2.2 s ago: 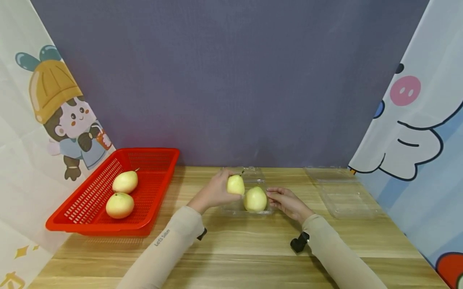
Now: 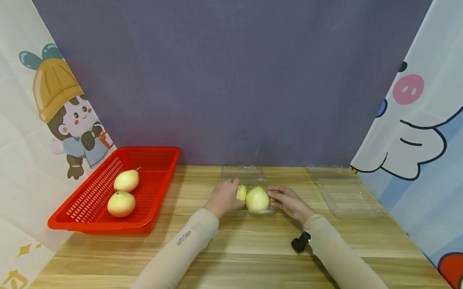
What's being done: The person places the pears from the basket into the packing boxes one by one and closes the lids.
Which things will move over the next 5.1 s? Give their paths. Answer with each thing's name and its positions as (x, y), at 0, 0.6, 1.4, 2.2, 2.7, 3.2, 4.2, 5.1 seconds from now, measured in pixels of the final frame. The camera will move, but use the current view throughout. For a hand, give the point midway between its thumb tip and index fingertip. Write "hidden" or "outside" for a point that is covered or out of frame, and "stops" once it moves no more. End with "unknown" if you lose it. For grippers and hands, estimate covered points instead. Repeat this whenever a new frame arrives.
clear plastic clamshell box: (247, 194) (247, 194) (247, 194) (247, 194) (246, 193) (246, 191) (245, 187) (245, 185)
left hand: (244, 195) (243, 193) (228, 176) (223, 178) (226, 181) (224, 178) (225, 174) (223, 170)

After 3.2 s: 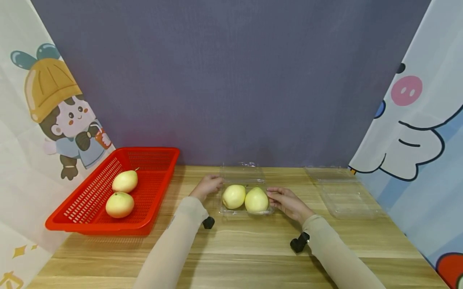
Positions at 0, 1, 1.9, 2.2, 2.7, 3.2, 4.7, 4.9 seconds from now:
left hand: (223, 179) (224, 174) (223, 171) (221, 169) (221, 167) (223, 169) (224, 179) (224, 180)

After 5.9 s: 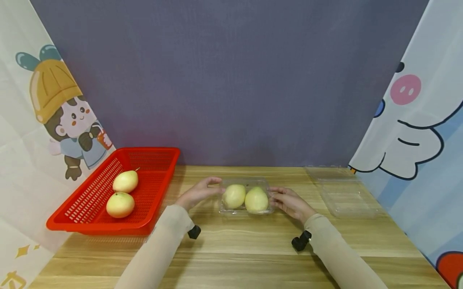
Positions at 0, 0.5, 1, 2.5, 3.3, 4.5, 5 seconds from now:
left hand: (224, 187) (224, 188) (224, 188) (224, 188) (220, 198) (224, 207) (224, 208)
right hand: (273, 193) (273, 193) (277, 197) (272, 213) stops

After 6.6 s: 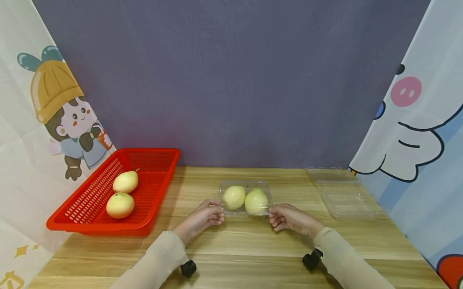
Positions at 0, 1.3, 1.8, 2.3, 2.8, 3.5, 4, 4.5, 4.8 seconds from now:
left hand: (223, 209) (223, 208) (221, 201) (234, 200) stops
right hand: (272, 216) (272, 216) (272, 216) (272, 216) (271, 216) (273, 203) (266, 200) (261, 204) (261, 204)

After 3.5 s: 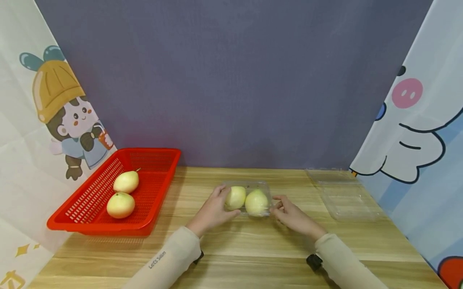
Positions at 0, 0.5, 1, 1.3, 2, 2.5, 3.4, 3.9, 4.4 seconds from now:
yellow pear: (235, 197) (235, 197) (235, 197) (235, 198) (233, 195) (225, 191) (215, 186) (209, 182) (205, 180)
clear plastic clamshell box: (246, 199) (246, 199) (246, 199) (246, 199) (243, 197) (234, 193) (224, 188) (217, 184) (213, 181)
left hand: (237, 200) (237, 201) (237, 200) (237, 200) (233, 199) (224, 194) (212, 191) (204, 187) (197, 183)
right hand: (274, 204) (266, 200) (262, 205) (261, 205) (258, 203) (249, 199) (236, 195) (229, 190) (224, 187)

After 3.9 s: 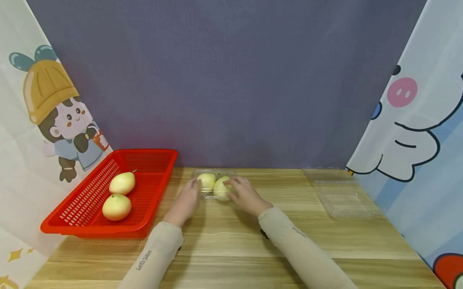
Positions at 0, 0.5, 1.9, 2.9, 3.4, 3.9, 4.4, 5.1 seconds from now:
yellow pear: (206, 182) (202, 180) (194, 171) stops
clear plastic clamshell box: (215, 185) (210, 182) (202, 174) stops
left hand: (201, 187) (195, 184) (188, 173) (188, 173) (194, 177) (199, 182) (205, 187) (224, 190)
right hand: (227, 190) (222, 187) (213, 176) (214, 177) (216, 176) (219, 179) (238, 187) (253, 192)

